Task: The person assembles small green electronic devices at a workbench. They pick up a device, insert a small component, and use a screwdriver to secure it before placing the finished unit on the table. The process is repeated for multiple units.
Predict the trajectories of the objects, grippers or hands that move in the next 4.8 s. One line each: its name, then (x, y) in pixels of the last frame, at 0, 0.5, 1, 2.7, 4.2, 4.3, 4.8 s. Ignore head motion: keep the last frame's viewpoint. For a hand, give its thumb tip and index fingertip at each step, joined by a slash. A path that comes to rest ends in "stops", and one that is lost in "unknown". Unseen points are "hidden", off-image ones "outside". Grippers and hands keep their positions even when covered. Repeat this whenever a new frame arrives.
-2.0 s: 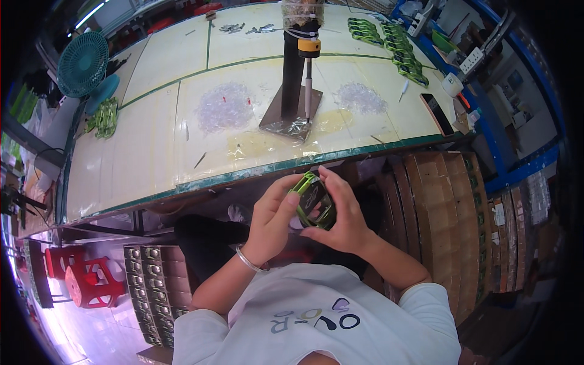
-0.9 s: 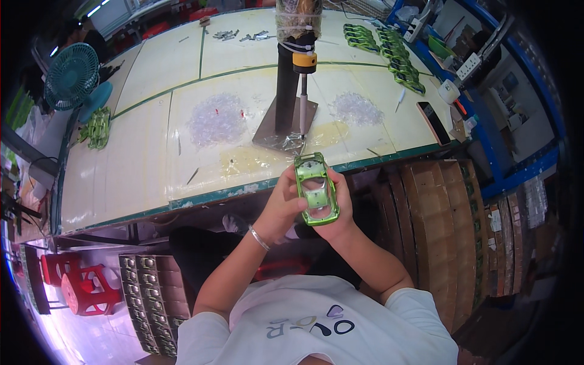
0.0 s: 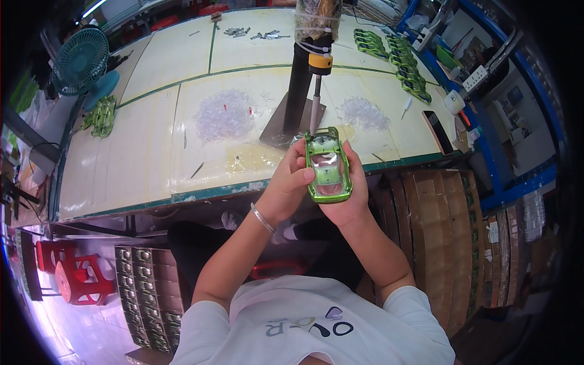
green toy car shell: (328, 165) (331, 163) (336, 163) (337, 156) (383, 226) (390, 216) (416, 130)
left hand: (313, 170)/(317, 138) (320, 161)/(323, 140) (329, 164)/(314, 137) (339, 210)/(298, 140) outside outside outside
right hand: (345, 144)/(315, 140) (353, 141)/(318, 138) (356, 141)/(320, 145) (348, 134)/(314, 145) (397, 197)/(371, 204) (403, 194)/(377, 196) (418, 123)/(408, 118)

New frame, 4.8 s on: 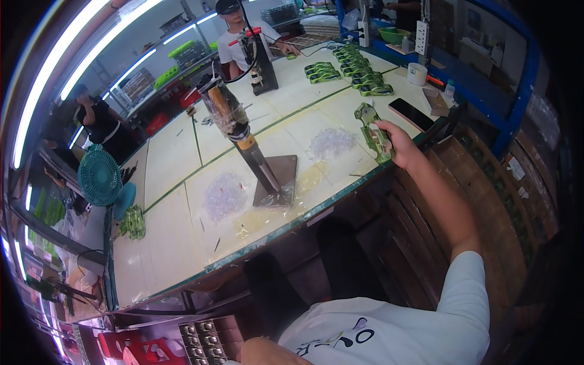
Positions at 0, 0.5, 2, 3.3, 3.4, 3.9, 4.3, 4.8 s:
green toy car shell: (374, 133) (334, 92) (324, 87) stops
green toy car shell: hidden hidden (249, 292) (305, 279) (309, 273) (310, 253) stops
left hand: outside outside/(309, 354) (225, 278)/(236, 276) (208, 234)/(205, 234) (208, 238)/(206, 239) (287, 278)/(285, 263) (299, 274)/(294, 257) (299, 277)/(296, 256)
right hand: (378, 123)/(369, 125) (343, 99)/(336, 82) (264, 296)/(242, 271) (306, 300)/(305, 270) (309, 294)/(309, 263) (309, 278)/(306, 241) (311, 280)/(305, 244) (314, 279)/(309, 247)

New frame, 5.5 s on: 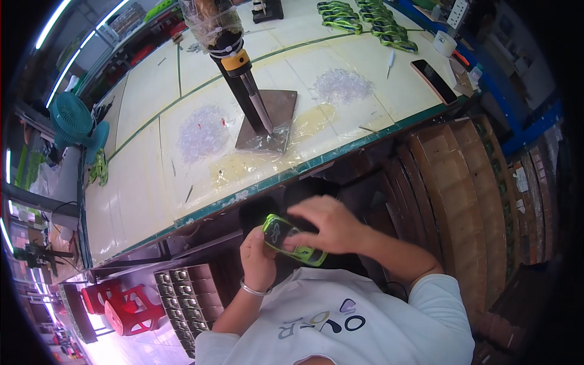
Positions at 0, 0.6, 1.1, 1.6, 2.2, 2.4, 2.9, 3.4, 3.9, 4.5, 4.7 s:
green toy car shell: (292, 241) (296, 253) (296, 255) (286, 244) (281, 247) (289, 250) (296, 254) (302, 256) (291, 227) (307, 216) (305, 191)
small clear plastic part: hidden hidden (333, 99) (321, 211) (321, 224) (316, 232) (307, 238) (312, 240) hidden hidden hidden
left hand: (257, 231)/(273, 226) (270, 239)/(284, 240) (269, 240)/(284, 241) (259, 232)/(276, 232) (254, 235)/(271, 233) (273, 240)/(287, 239) (289, 249)/(296, 246) (297, 253)/(302, 250) (275, 236)/(287, 221) (292, 235)/(287, 184) (302, 209)/(287, 160)
right hand: (297, 236)/(297, 204) (317, 101)/(320, 99) (334, 94)/(332, 89) (324, 212)/(322, 208) (322, 224)/(323, 223) (316, 230)/(316, 228) (312, 239)/(313, 235) (317, 243)/(312, 233) (291, 255)/(283, 230) (321, 196)/(297, 176) (318, 162)/(286, 163)

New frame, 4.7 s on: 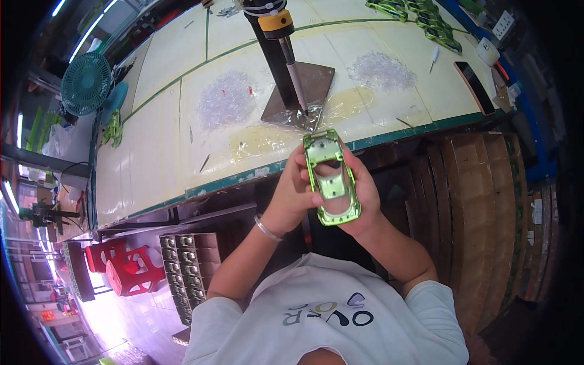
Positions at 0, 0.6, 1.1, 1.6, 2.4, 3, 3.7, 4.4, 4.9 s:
green toy car shell: (331, 178) (329, 150) (331, 148) (328, 142) (336, 145) (343, 135) (334, 130) (330, 164) (421, 46)
left hand: (327, 200)/(316, 142) (315, 164)/(308, 114) (315, 162)/(313, 115) (295, 137)/(315, 115) (328, 176)/(292, 119) (340, 205)/(291, 120) (347, 212)/(292, 119) (328, 209)/(297, 152) (230, 185)/(230, 182)
right hand: (350, 150)/(315, 144) (354, 116)/(303, 118) (355, 116)/(304, 118) (360, 112)/(314, 111) (346, 115)/(310, 122) (349, 105)/(313, 113) (355, 105)/(317, 115) (352, 136)/(318, 153) (427, 48)/(422, 44)

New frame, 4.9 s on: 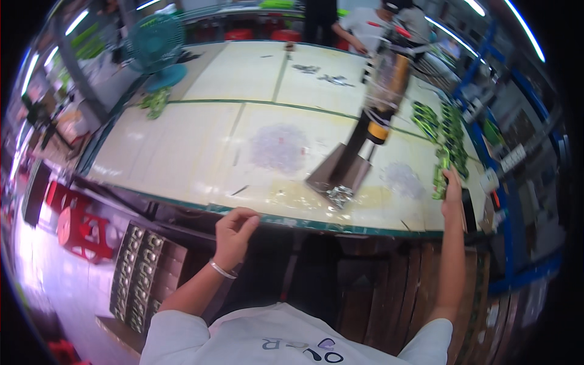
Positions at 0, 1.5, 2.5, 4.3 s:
green toy car shell: (442, 173) hidden (421, 140) (421, 140)
green toy car shell: hidden (149, 101) (235, 212) (320, 288)
green toy car shell: hidden (159, 103) (186, 148) (186, 148)
left hand: (254, 220)/(255, 216) (163, 114)/(147, 110) (237, 240)/(222, 210) (256, 203)/(257, 196)
right hand: (442, 172)/(440, 167) (427, 226)/(427, 224) (360, 260)/(364, 246) (323, 286)/(314, 277)

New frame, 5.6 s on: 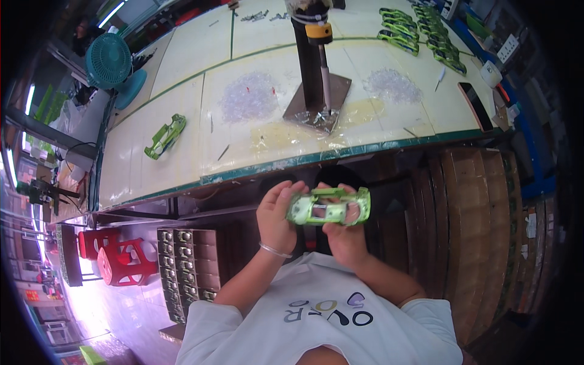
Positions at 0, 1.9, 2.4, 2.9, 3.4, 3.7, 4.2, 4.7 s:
green toy car shell: (328, 207) (334, 195) (315, 219) (312, 224) (314, 227) stops
left hand: (286, 189)/(289, 182) (318, 212)/(321, 184) (284, 199)/(300, 196) (287, 205)/(303, 203) (291, 209)/(305, 209) (288, 210)/(301, 210) (291, 208)/(305, 209) (293, 209)/(307, 211)
right hand: (327, 227)/(338, 186) (328, 220)/(344, 181) (366, 154)/(369, 141) (378, 102)/(381, 102) (386, 110)/(386, 113) (391, 116)/(391, 118) (395, 117)/(397, 117) (396, 117)/(401, 119)

